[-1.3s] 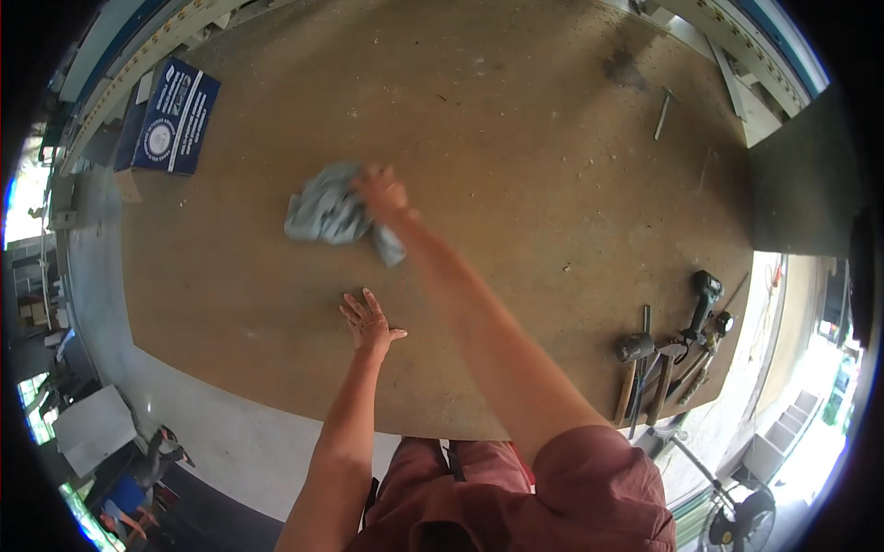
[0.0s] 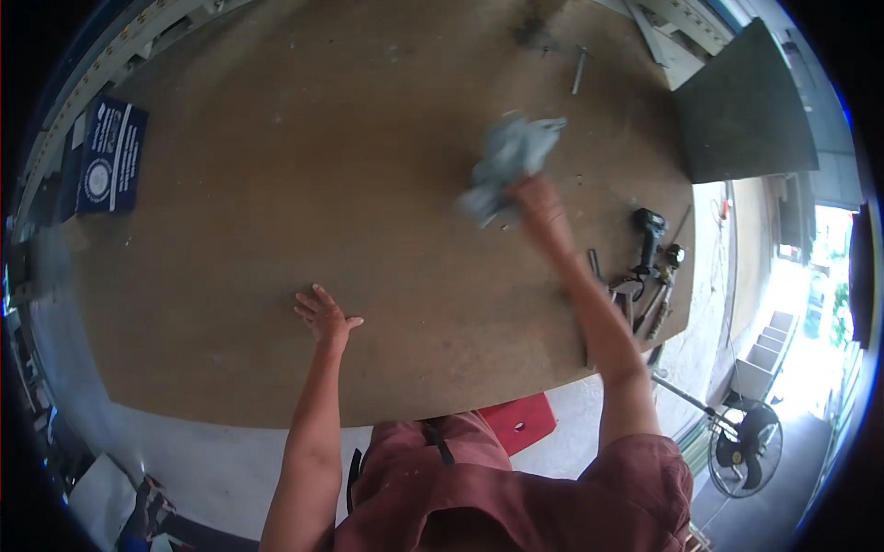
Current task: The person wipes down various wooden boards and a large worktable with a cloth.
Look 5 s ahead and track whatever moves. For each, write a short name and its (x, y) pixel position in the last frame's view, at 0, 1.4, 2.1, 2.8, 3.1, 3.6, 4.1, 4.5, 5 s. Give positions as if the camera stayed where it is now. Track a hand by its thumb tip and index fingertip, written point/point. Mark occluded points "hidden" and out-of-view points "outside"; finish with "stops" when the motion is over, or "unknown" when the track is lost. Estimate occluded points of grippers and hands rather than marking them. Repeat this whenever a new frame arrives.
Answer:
grey-blue cloth: (511, 163) (363, 91) (469, 43) (531, 81) (514, 151) (621, 136) (615, 155) (601, 117) (570, 156)
left hand: (359, 322)/(313, 287) (397, 221)/(345, 186) stops
right hand: (528, 211)/(512, 195) (358, 106)/(356, 77) (464, 51)/(469, 34) (527, 87)/(540, 70) (536, 181)/(530, 148) (624, 157)/(624, 132) (632, 180)/(625, 156) (607, 134)/(606, 113) (565, 73)/(569, 76)

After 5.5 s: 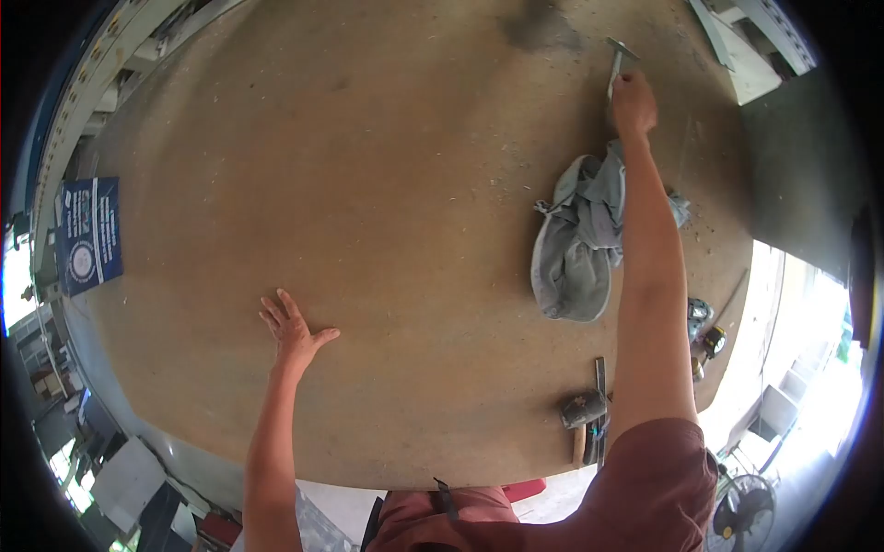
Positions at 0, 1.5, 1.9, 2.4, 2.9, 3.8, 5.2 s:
grey-blue cloth: (586, 235) (725, 191) (678, 217) (731, 209) (660, 326) (529, 356) (226, 484)
metal T-shaped ruler: (616, 69) (612, 96) stops
right hand: (620, 79)/(628, 79) (718, 179)/(724, 178) (683, 248)/(698, 215) (727, 250)/(750, 229) (643, 370)/(676, 349) (535, 408)/(572, 378) (415, 548)/(424, 538)

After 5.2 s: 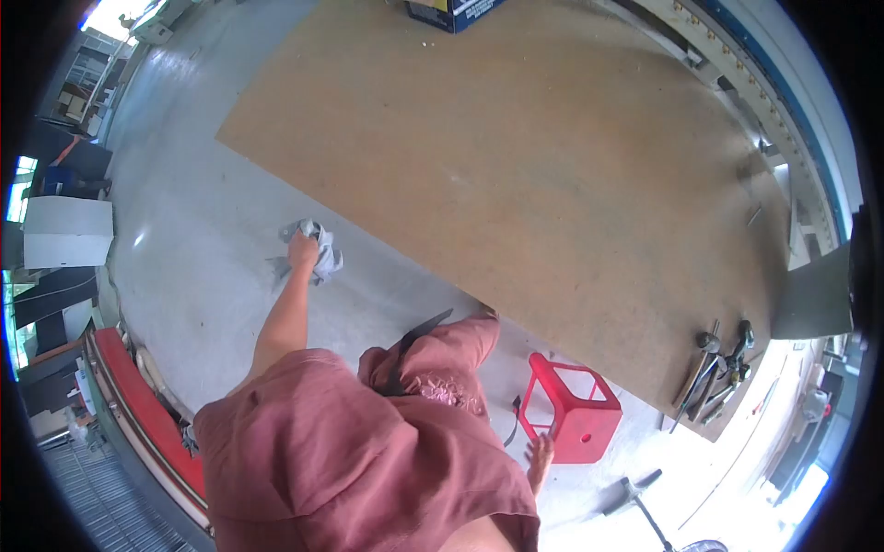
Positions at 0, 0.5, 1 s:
grey-blue cloth: (312, 253) (442, 214) (243, 122)
left hand: (320, 233)/(314, 231) (436, 191)/(437, 177) (263, 110)/(258, 108)
right hand: (542, 437)/(545, 432) (466, 448)/(470, 444) (408, 317)/(416, 318)

